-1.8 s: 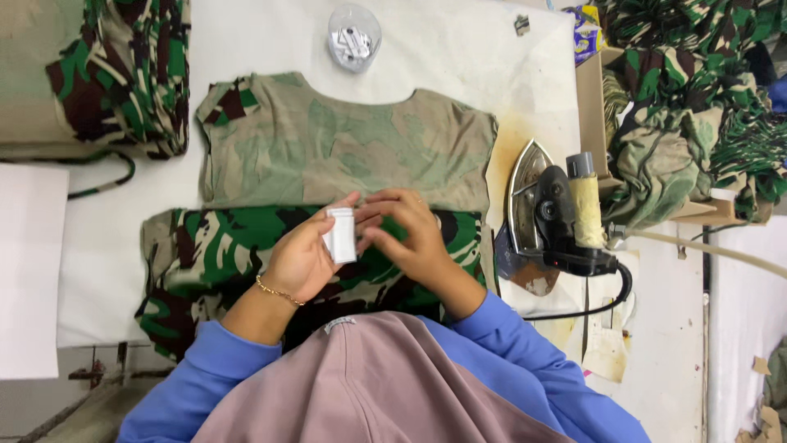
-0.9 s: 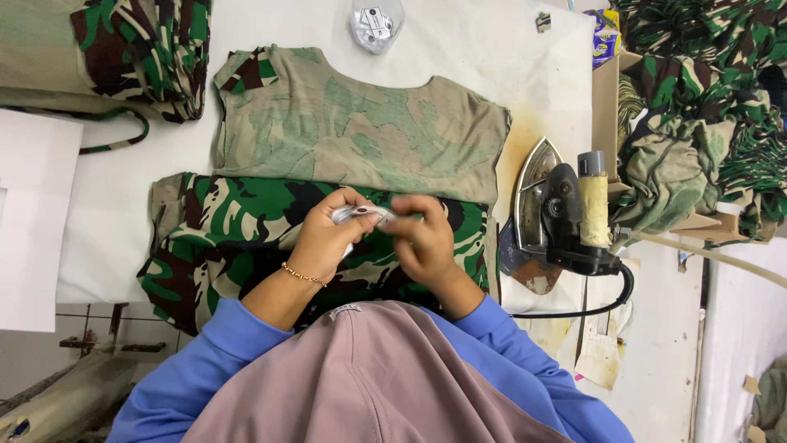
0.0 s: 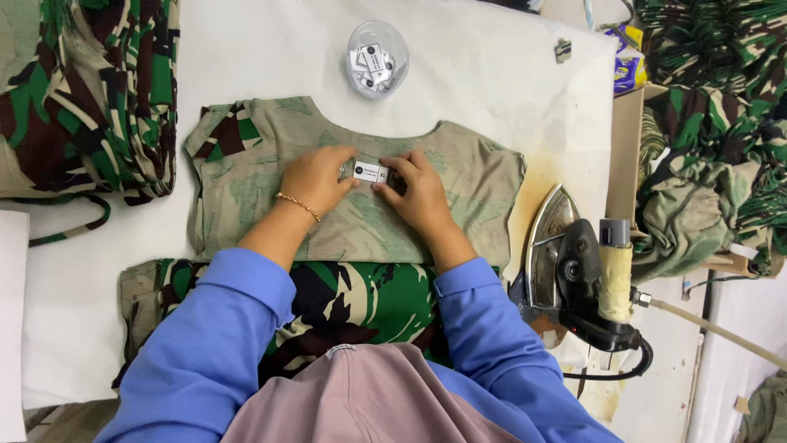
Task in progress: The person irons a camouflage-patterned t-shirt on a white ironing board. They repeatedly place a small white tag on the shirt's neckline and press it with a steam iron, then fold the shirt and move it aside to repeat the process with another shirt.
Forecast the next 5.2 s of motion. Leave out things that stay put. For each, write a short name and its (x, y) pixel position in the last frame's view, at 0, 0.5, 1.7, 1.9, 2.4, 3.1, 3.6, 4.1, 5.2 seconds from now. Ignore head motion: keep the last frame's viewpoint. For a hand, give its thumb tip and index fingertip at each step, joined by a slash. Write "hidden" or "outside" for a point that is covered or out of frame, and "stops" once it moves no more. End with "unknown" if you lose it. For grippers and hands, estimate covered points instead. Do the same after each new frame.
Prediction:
steam iron: (580, 271) (580, 271) (556, 285) (480, 236) (406, 186) (576, 286) (580, 279) stops
camouflage t-shirt panel: (338, 308) (338, 308) (338, 308) (338, 308) (338, 308) (338, 308) (324, 311) (343, 301) (360, 190)
left hand: (356, 181)/(355, 157) (353, 182)/(354, 158) (282, 284)/(296, 265) (278, 281)/(292, 266) (283, 282)/(294, 271) (292, 287)/(299, 279) (266, 392)/(282, 383) (311, 350)/(317, 342) (239, 158)/(241, 137)
right hand: (375, 186)/(383, 160) (379, 184)/(383, 156) (582, 261)/(599, 270) (474, 220)/(503, 184) (376, 150)/(409, 138) (602, 244)/(627, 247) (371, 378)/(378, 376) (384, 353)/(399, 336) (473, 170)/(479, 167)

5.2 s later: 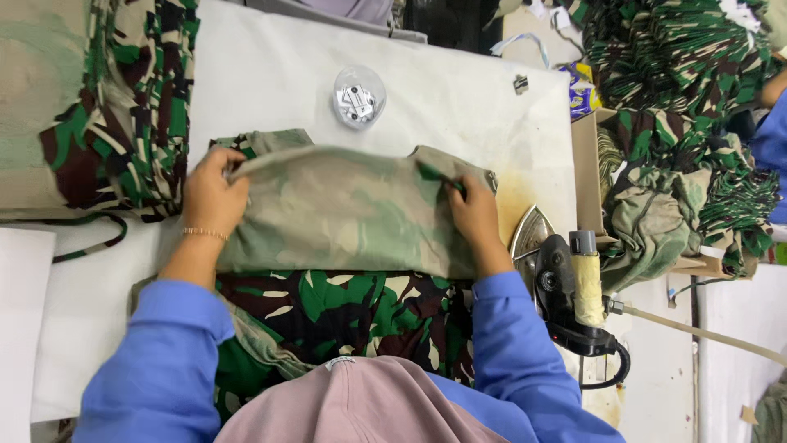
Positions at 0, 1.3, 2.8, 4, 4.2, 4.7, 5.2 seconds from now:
left hand: (242, 181)/(244, 163) (222, 225)/(189, 203) (292, 178)/(288, 166) (341, 203)/(331, 199) (334, 224)/(309, 176) (318, 193)/(314, 167) (309, 245)/(304, 214)
right hand: (448, 186)/(454, 184) (458, 207)/(469, 188) (331, 221)/(331, 181) (372, 208)/(371, 185) (369, 207)/(370, 178) (369, 218)/(366, 191) (441, 216)/(456, 188)

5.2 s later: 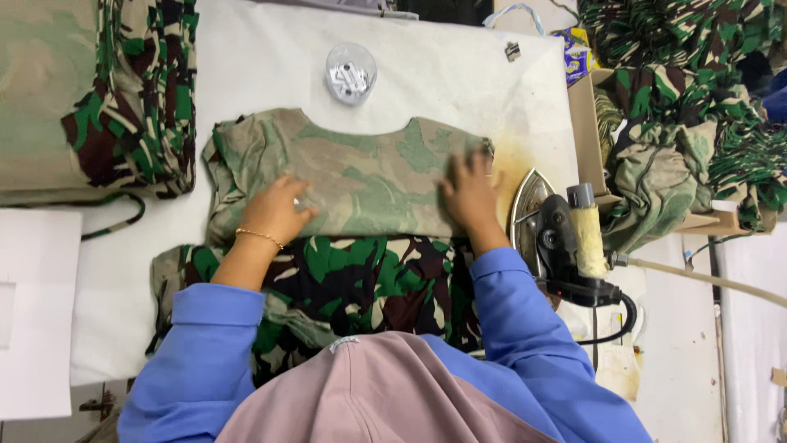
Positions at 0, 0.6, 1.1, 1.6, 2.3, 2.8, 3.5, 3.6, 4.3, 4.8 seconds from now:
steam iron: (556, 241) (556, 241) (556, 241) (556, 241) (556, 241) (556, 241) (556, 241) (556, 241) (556, 241) (525, 236)
small white tag: hidden hidden hidden (373, 291) (366, 278) (357, 159) stops
stack of white tags: (299, 203) (351, 313) (368, 316) (355, 295) (363, 285) hidden hidden hidden hidden (290, 230)
left hand: (313, 214)/(307, 187) (322, 272)/(347, 242) (331, 277)/(391, 255) (364, 295)/(368, 253) (344, 264)/(367, 240) (343, 165)/(333, 147) (342, 172)/(339, 153) (341, 171)/(339, 154) (303, 195)/(293, 148) (295, 238)/(284, 199)
right hand: (439, 182)/(452, 155) (358, 315)/(364, 293) (371, 313)/(377, 305) (371, 326)/(370, 317) (374, 277)/(373, 274) (369, 159)/(371, 159) (361, 171)/(361, 147) (361, 171)/(361, 147) (493, 169)/(507, 142) (522, 187)/(543, 193)

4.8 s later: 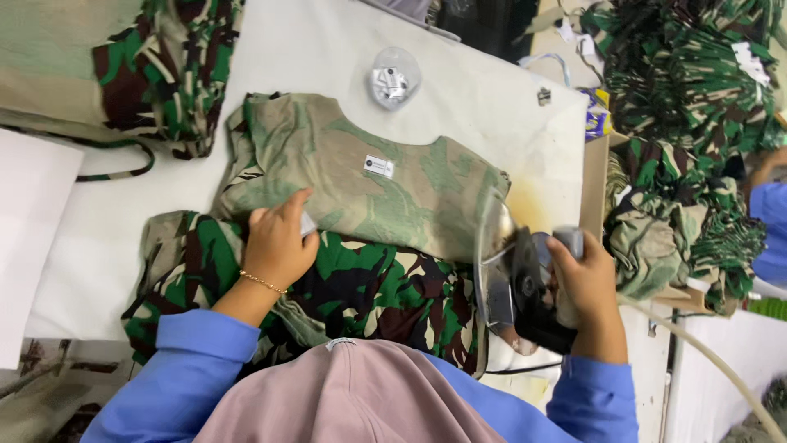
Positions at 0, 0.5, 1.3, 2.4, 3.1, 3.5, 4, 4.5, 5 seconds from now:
steam iron: (531, 281) (398, 164) (554, 288) (571, 312) stops
stack of white tags: (306, 224) (308, 225) hidden hidden (323, 338) hidden hidden hidden (264, 351)
camouflage t-shirt panel: (338, 293) (338, 293) (338, 293) (338, 293) (337, 296) (341, 279) (318, 263) (358, 215) (315, 299)
left hand: (309, 234)/(308, 192) (314, 235)/(313, 187) (311, 220)/(322, 196) (352, 340)/(348, 336) (334, 360)/(343, 319) (315, 306)/(337, 289) (298, 261)/(322, 256) (297, 212)/(321, 217) (306, 381)/(293, 310)
right hand: (544, 235)/(560, 244) (372, 118)/(393, 110) (549, 242)/(564, 244) (387, 393)/(395, 360) (360, 351)/(369, 350) (383, 300)/(384, 296) (332, 322)/(343, 316) (439, 271)/(436, 270) (341, 383)/(338, 365)

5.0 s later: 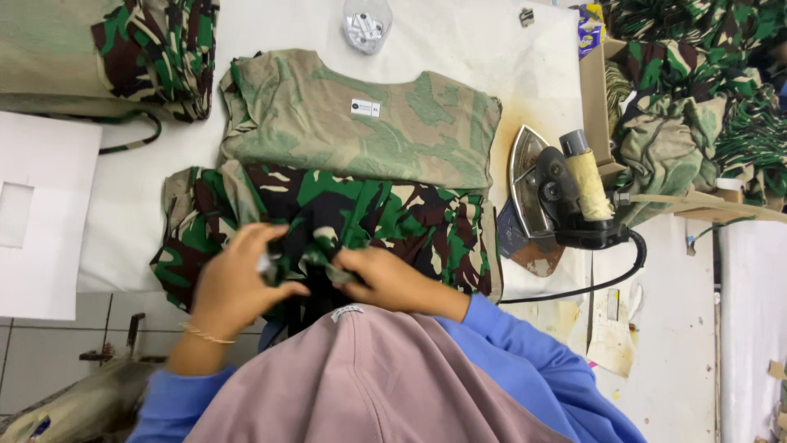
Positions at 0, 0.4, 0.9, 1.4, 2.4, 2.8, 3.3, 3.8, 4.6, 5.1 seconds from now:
stack of white tags: (263, 263) hidden hidden hidden hidden hidden hidden hidden (203, 106) (214, 112)
camouflage t-shirt panel: (320, 240) (317, 169) (325, 155) (322, 155) (347, 151) (350, 149) (391, 178) (390, 177) (386, 176) (359, 150)
left hand: (306, 289)/(286, 227) (256, 156)/(268, 136) (293, 109)/(317, 104) (277, 133)/(281, 116) (208, 184)/(220, 154) (316, 228)/(308, 182) (288, 249)/(280, 234) (311, 239)/(294, 211) (241, 124)/(234, 128) (272, 81)/(253, 79)
right hand: (339, 288)/(335, 273) (384, 182)/(384, 175) (341, 210)/(357, 209) (358, 196)/(352, 201) (444, 107)/(463, 116) (438, 98)/(454, 107) (559, 120)/(561, 121) unknown

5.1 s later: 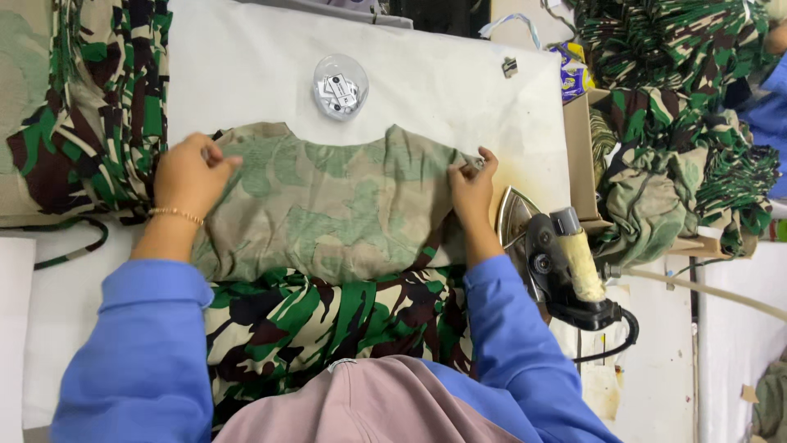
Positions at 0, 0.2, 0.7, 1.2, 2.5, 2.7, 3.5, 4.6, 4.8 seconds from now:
stack of white tags: (169, 238) (174, 234) (185, 225) (192, 180) hidden hidden hidden hidden hidden
camouflage t-shirt panel: (338, 212) (340, 213) (342, 224) (336, 215) (328, 287) (328, 287) (328, 287) (328, 287) (340, 293)
left hand: (237, 162)/(216, 162) (230, 182)/(201, 187) (201, 197)/(201, 203) (214, 186)/(208, 184) (264, 157)/(267, 153) (276, 187)/(271, 190) (268, 127)/(259, 120) (287, 258)/(290, 250) (336, 330)/(334, 298)
right hand: (451, 168)/(480, 154) (426, 200)/(456, 173) (482, 223)/(487, 202) (464, 230)/(453, 195) (402, 195)/(412, 171) (401, 196)/(412, 171) (393, 186)/(402, 156) (366, 318)/(374, 295) (388, 332)/(388, 323)

